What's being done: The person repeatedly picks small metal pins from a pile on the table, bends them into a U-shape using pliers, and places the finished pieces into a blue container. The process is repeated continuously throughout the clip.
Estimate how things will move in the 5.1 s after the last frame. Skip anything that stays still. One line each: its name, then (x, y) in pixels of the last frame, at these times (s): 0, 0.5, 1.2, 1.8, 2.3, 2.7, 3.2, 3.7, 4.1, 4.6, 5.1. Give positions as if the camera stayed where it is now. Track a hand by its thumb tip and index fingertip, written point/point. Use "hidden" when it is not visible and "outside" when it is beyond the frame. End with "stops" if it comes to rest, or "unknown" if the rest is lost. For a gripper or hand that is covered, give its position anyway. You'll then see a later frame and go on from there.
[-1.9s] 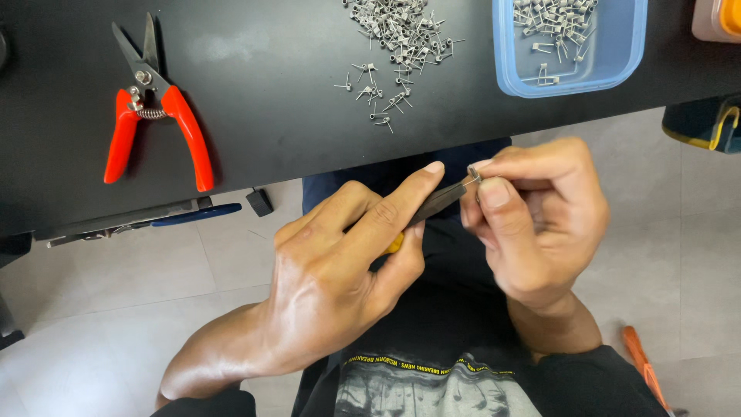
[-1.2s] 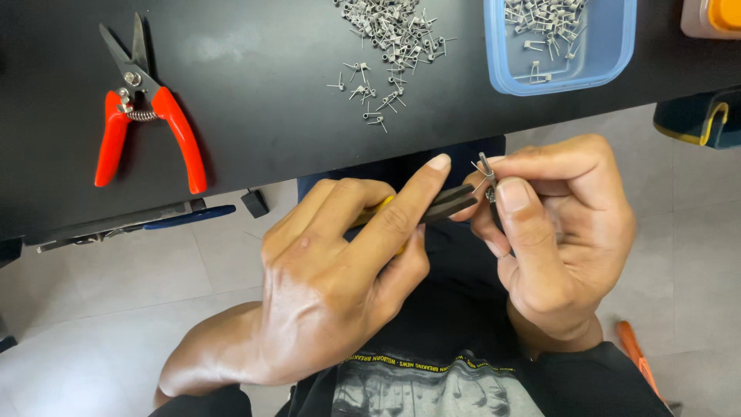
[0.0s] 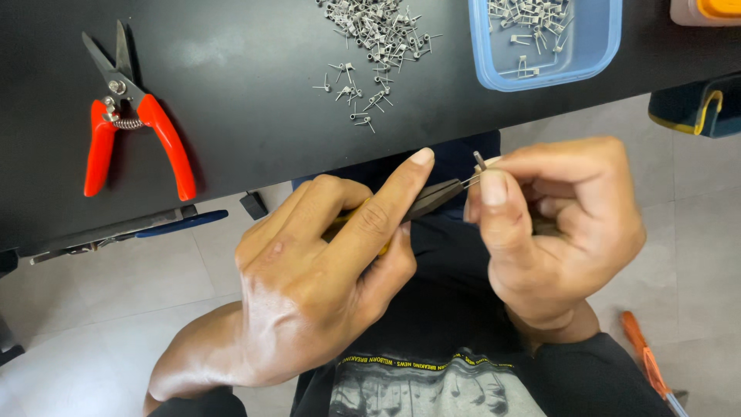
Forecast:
yellow-handled flat pliers: (396, 217) (294, 120) (327, 169) (367, 204) (385, 210) (385, 225) (379, 223) (410, 212) (411, 216) (398, 227) (409, 219)
black-handled metal rod tool: (493, 195) (555, 117) (443, 176) (498, 149) (485, 184) (477, 197) (481, 195) (484, 200) (486, 208) (497, 205) (504, 204)
small coiled metal pin: hidden hidden (397, 156) (460, 128) (454, 158) (461, 170) (476, 170) (480, 176) (484, 183) (491, 185) (493, 180)
left hand: (387, 199)/(419, 161) (298, 113)/(308, 90) (384, 164)/(380, 168) (374, 191)/(390, 143) (384, 197)/(407, 151) (386, 215)/(408, 172) (392, 212)/(405, 164) (399, 191)/(438, 157) (411, 199)/(440, 164) (399, 214)/(433, 178) (393, 201)/(431, 163)
right hand: (490, 170)/(499, 170) (561, 85)/(583, 20) (408, 166)/(398, 141) (479, 134)/(489, 120) (467, 168)/(474, 150) (473, 174)/(476, 156) (485, 190)/(479, 164) (498, 183)/(497, 177) (497, 188)/(506, 182) (499, 173)/(485, 189) (502, 183)/(516, 174)

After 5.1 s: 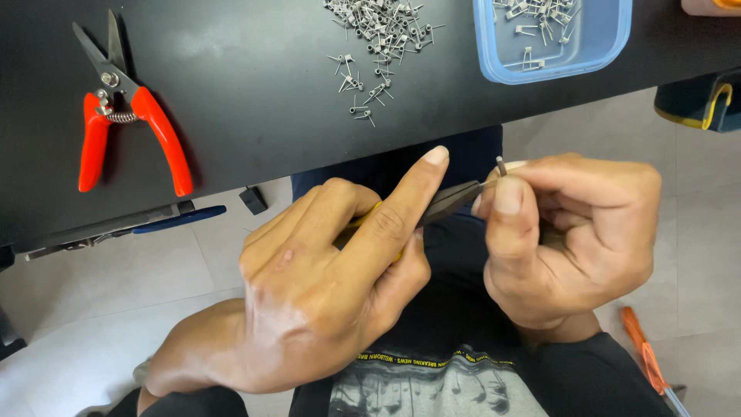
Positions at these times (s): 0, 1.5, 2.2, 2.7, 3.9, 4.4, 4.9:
yellow-handled flat pliers: (410, 218) (455, 263) (437, 227) (160, 174) (353, 185) (396, 196) (408, 221)
red-handled snips: (119, 107) (491, 228) (497, 231) (162, 124) (153, 110) stops
black-handled metal rod tool: (509, 203) (598, 180) (587, 176) (553, 151) (486, 157) (500, 174) (509, 210)
small coiled metal pin: (498, 178) (620, 158) (611, 156) hidden hidden hidden hidden
small coiled metal pin: hidden hidden hidden hidden (443, 136) (461, 144) (496, 185)
left hand: (394, 199)/(434, 160) (513, 278)/(495, 188) (521, 279)/(491, 180) (214, 138)/(144, 112) (387, 185)/(382, 134) (402, 200)/(421, 140) (413, 208)/(447, 170)
right hand: (508, 181)/(522, 171) (639, 165)/(589, 176) (625, 163)/(577, 163) (561, 122)/(575, 69) (456, 140)/(455, 126) (473, 158)/(484, 143) (512, 182)/(506, 185)

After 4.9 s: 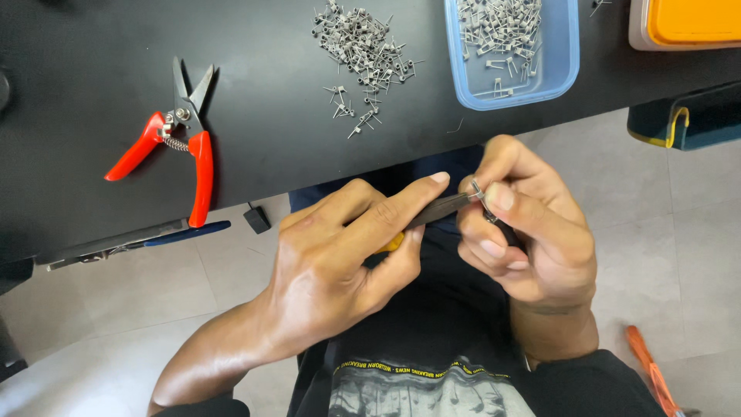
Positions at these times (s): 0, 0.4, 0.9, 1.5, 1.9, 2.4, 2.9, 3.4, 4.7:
yellow-handled flat pliers: (403, 226) (394, 216) (418, 204) (420, 226) (419, 202) (386, 207) (354, 154) (359, 214) (391, 219)
black-handled metal rod tool: (491, 215) (497, 191) (504, 191) (509, 204) (509, 195) (514, 193) (453, 166) (439, 207) (472, 198)
small coiled metal pin: (478, 193) (489, 168) (501, 171) (504, 183) (495, 172) (505, 170) hidden hidden hidden
small coiled metal pin: hidden hidden hidden hidden hidden hidden hidden (406, 185) (456, 174)
left hand: (408, 215)/(435, 181) (401, 205)/(423, 166) (417, 193)/(447, 162) (420, 213)/(454, 184) (402, 186)/(443, 157) (385, 188)/(419, 160) (352, 141)/(359, 135) (382, 179)/(386, 175) (399, 213)/(411, 174)
right hand: (493, 192)/(487, 194) (512, 186)/(498, 169) (520, 178)/(517, 170) (515, 173)/(497, 189) (504, 167)/(517, 168) (524, 170)/(526, 175) (444, 151)/(427, 118) (424, 189)/(396, 175) (466, 179)/(478, 166)

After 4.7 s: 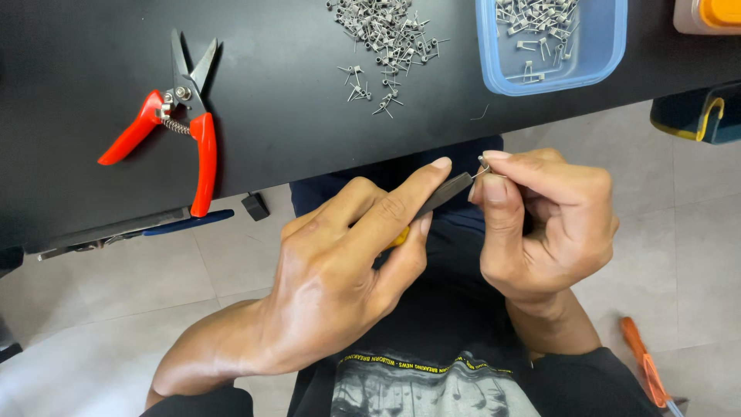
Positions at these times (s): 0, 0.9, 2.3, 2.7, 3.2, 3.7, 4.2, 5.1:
yellow-handled flat pliers: (411, 217) (431, 207) (399, 202) (342, 110) (327, 152) (339, 169) (378, 179) (413, 196)
black-handled metal rod tool: (500, 196) (503, 198) (522, 191) (524, 142) (438, 175) (452, 181) (491, 173) (506, 178)
small coiled metal pin: (484, 169) (500, 179) (510, 171) hidden hidden hidden hidden hidden
small coiled metal pin: hidden hidden hidden hidden (393, 150) (409, 157) (452, 153) (480, 151)
left hand: (419, 210)/(437, 169) (426, 198)/(458, 163) (396, 190)/(428, 149) (356, 97)/(344, 88) (377, 150)/(384, 146) (389, 160)/(396, 162) (416, 175)/(416, 130) (410, 187)/(437, 138)
right hand: (495, 175)/(507, 161) (524, 186)/(516, 173) (529, 166)/(530, 173) (520, 120)/(547, 54) (405, 166)/(412, 156) (429, 183)/(430, 148) (460, 159)/(467, 139) (488, 160)/(502, 143)

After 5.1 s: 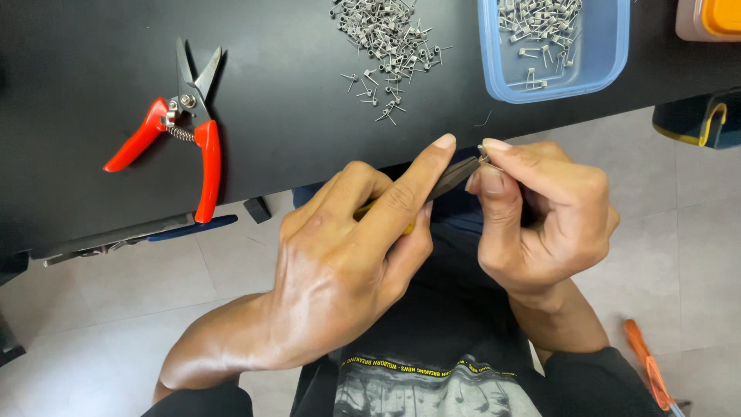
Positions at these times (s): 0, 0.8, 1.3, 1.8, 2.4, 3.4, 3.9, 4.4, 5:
yellow-handled flat pliers: (417, 203) (401, 214) (431, 211) (424, 218) (406, 207) (358, 165) (379, 188) (412, 197) (420, 222)
black-handled metal rod tool: (509, 185) (511, 189) (506, 208) (519, 206) (544, 196) (463, 179) (478, 198) (511, 181) (513, 198)
small coiled metal pin: (484, 159) (509, 163) (503, 183) (515, 186) (531, 175) hidden hidden hidden hidden
small coiled metal pin: hidden hidden hidden hidden hidden (413, 163) (437, 177) (479, 160) (496, 174)
left hand: (413, 193)/(441, 146) (407, 202)/(431, 159) (423, 198)/(466, 164) (424, 204)/(464, 171) (393, 183)/(436, 150) (401, 157)/(404, 153) (422, 179)/(423, 169) (413, 191)/(443, 147) (422, 210)/(447, 173)
right hand: (492, 168)/(505, 151) (530, 183)/(519, 157) (523, 191)/(524, 183) (530, 176)/(513, 184) (555, 170)/(554, 175) (423, 169)/(437, 160) (443, 182)/(454, 162) (482, 164)/(504, 151) (506, 179)/(522, 164)

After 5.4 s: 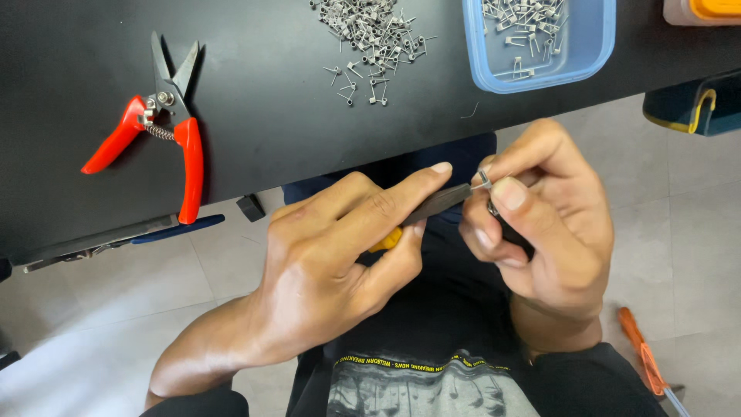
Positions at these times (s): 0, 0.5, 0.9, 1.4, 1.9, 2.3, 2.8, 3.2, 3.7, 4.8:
yellow-handled flat pliers: (399, 222) (420, 208) (417, 229) (412, 208) (343, 206) (149, 180) (311, 261) (440, 262) (446, 229) (320, 98)
red-handled snips: (161, 122) (161, 122) (161, 122) (161, 122) (161, 122) (178, 156) (303, 230) (482, 234) (502, 219) (155, 109)
black-handled metal rod tool: (494, 210) (496, 203) (504, 211) (510, 193) (535, 215) (567, 192) (551, 190) (567, 183) (572, 174) (466, 158)
small coiled metal pin: (484, 183) (492, 181) (498, 189) (496, 168) (521, 191) (584, 170) (570, 167) (589, 163) (597, 152) hidden
left hand: (411, 210)/(436, 171) (407, 188)/(449, 161) (422, 213)/(455, 176) (397, 189)/(439, 155) (346, 183)/(367, 141) (217, 189)/(154, 145) (275, 274)/(336, 188) (498, 276)/(483, 195) (516, 257)/(502, 184) (330, 91)/(332, 54)
right hand: (504, 187)/(495, 181) (512, 187)/(515, 177) (515, 187)/(507, 189) (505, 170)/(518, 166) (544, 194)/(545, 187) (606, 182)/(586, 181) (595, 176)/(568, 184) (603, 168)/(579, 183) (603, 165)/(571, 170) (458, 145)/(448, 98)

